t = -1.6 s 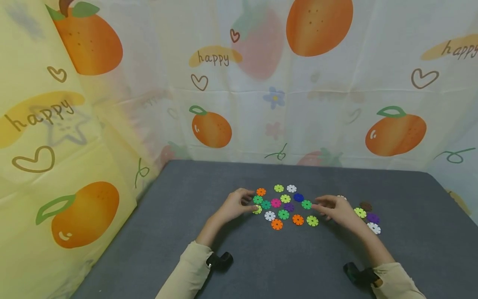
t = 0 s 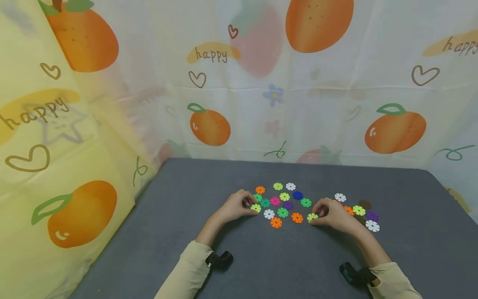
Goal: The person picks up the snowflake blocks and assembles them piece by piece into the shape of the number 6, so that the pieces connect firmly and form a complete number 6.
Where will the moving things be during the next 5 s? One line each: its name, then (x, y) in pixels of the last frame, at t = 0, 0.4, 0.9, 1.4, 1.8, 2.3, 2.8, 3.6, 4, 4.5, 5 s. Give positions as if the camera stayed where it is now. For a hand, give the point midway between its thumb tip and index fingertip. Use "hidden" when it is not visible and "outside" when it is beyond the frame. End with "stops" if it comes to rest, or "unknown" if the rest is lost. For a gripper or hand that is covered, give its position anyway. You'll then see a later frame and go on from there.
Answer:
yellow-green snowflake block: (255, 208) (256, 204) (265, 197) (276, 194) (279, 196) (281, 198) (281, 200) (274, 200) stops
yellow-green snowflake block: (312, 218) (308, 213) (299, 199) (296, 196) (293, 198) (292, 200) (290, 202) (281, 200) stops
orange snowflake block: (297, 218) (297, 218) (297, 218) (297, 218) (297, 218) (297, 218) (297, 218) (297, 218) (297, 218) (299, 219) (296, 205)
left hand: (253, 209) (254, 204) (263, 196) (272, 193) (275, 196) (277, 200) stops
right hand: (306, 217) (303, 211) (295, 197) (291, 196) (290, 199) (289, 204) (288, 204) (287, 204) (290, 217) (295, 218) (291, 203)

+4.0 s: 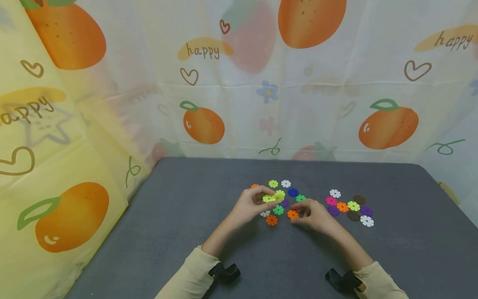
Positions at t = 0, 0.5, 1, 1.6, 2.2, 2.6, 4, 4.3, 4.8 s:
yellow-green snowflake block: (268, 199) (268, 199) (266, 199) (268, 196) (270, 199) (269, 202) (264, 216) (261, 213) (260, 213)
yellow-green snowflake block: (276, 199) (276, 199) (275, 198) (276, 196) (281, 198) (281, 202) (272, 211) (267, 208) (266, 208)
orange snowflake block: (293, 214) (294, 216) (291, 203) (291, 200) (291, 199) (291, 201) (280, 208) (276, 206) (274, 206)
right hand: (286, 215) (290, 216) (286, 200) (286, 197) (286, 197) (286, 199) (280, 202) (280, 206) (275, 211)

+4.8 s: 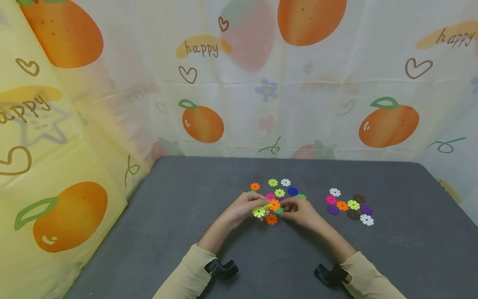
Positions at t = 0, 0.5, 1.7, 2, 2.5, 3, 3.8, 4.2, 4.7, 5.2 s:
green snowflake block: (279, 210) (279, 211) (281, 202) (281, 203) (282, 204) (282, 201) (283, 205) (284, 201) (280, 201) (278, 200)

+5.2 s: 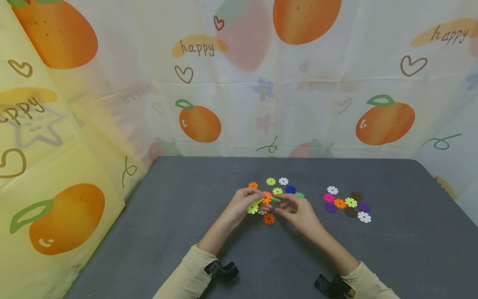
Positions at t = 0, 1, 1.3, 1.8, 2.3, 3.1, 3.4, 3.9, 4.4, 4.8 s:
yellow-green snowflake block: (252, 208) (252, 207) (252, 208) (251, 208) (253, 211) (255, 216) (253, 213) (257, 222) (258, 223) (253, 219)
yellow-green snowflake block: (259, 202) (257, 201) (258, 200) (257, 200) (259, 203) (261, 208) (260, 205) (262, 213) (263, 214) (258, 211)
orange snowflake block: (267, 198) (264, 196) (263, 195) (263, 195) (266, 200) (267, 206) (266, 203) (267, 209) (268, 210) (262, 207)
orange snowflake block: (269, 218) (272, 224) (276, 218) (281, 205) (284, 201) (285, 200) (286, 200) (282, 203) (282, 204) (279, 203)
left hand: (261, 195) (260, 191) (259, 192) (260, 193) (264, 196) (266, 200) (266, 199) (268, 204) (270, 205) (267, 200)
right hand: (270, 204) (266, 224) (270, 217) (277, 203) (280, 197) (280, 196) (281, 197) (277, 201) (277, 203) (278, 197)

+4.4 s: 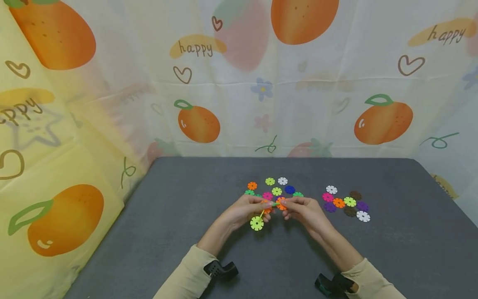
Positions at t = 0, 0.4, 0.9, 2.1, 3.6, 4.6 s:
yellow-green snowflake block: (257, 223) (253, 219) (245, 211) (244, 212) (249, 218) (255, 224)
yellow-green snowflake block: (262, 214) (257, 211) (249, 204) (249, 204) (251, 208) (257, 214)
orange snowflake block: (267, 210) (262, 207) (254, 200) (253, 201) (255, 203) (258, 206)
green snowflake block: (274, 204) (270, 202) (262, 195) (261, 197) (261, 197) (264, 200)
orange snowflake block: (282, 203) (278, 202) (270, 195) stops
blue snowflake block: (290, 190) (290, 190) (290, 190) (287, 192) (280, 197) (280, 198)
left hand: (269, 205) (266, 200) (260, 192) (262, 191) (262, 191) (266, 195)
right hand: (276, 202) (277, 197) (286, 192) (284, 192) (277, 199) (275, 201)

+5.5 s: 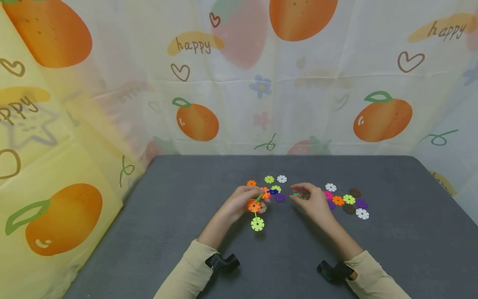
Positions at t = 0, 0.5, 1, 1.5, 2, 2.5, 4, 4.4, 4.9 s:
yellow-green snowflake block: (258, 224) (258, 226) (257, 226) (255, 227) (253, 227) (253, 229) (256, 233) (255, 236) (249, 233)
yellow-green snowflake block: (255, 215) (257, 217) (257, 217) (254, 218) (253, 218) (253, 220) (255, 223) (253, 227) (247, 224)
orange snowflake block: (254, 205) (255, 207) (255, 208) (253, 209) (253, 209) (253, 210) (254, 214) (252, 218) (245, 215)
green snowflake block: (259, 198) (261, 200) (259, 202) (258, 201) (257, 202) (259, 204) (258, 208) (257, 211) (250, 208)
orange snowflake block: (265, 194) (266, 195) (266, 196) (264, 197) (264, 197) (265, 198) (265, 203) (262, 205) (256, 204)
blue snowflake block: (274, 192) (275, 194) (274, 193) (272, 194) (274, 195) (274, 197) (272, 200) (270, 203) (264, 200)
green snowflake block: (297, 195) (297, 197) (296, 199) (290, 194) (284, 196) (282, 198) (279, 200) (277, 202) (271, 199)
right hand: (286, 192) (291, 198) (293, 198) (286, 192) (281, 194) (279, 195) (276, 197) (274, 200) (273, 201)

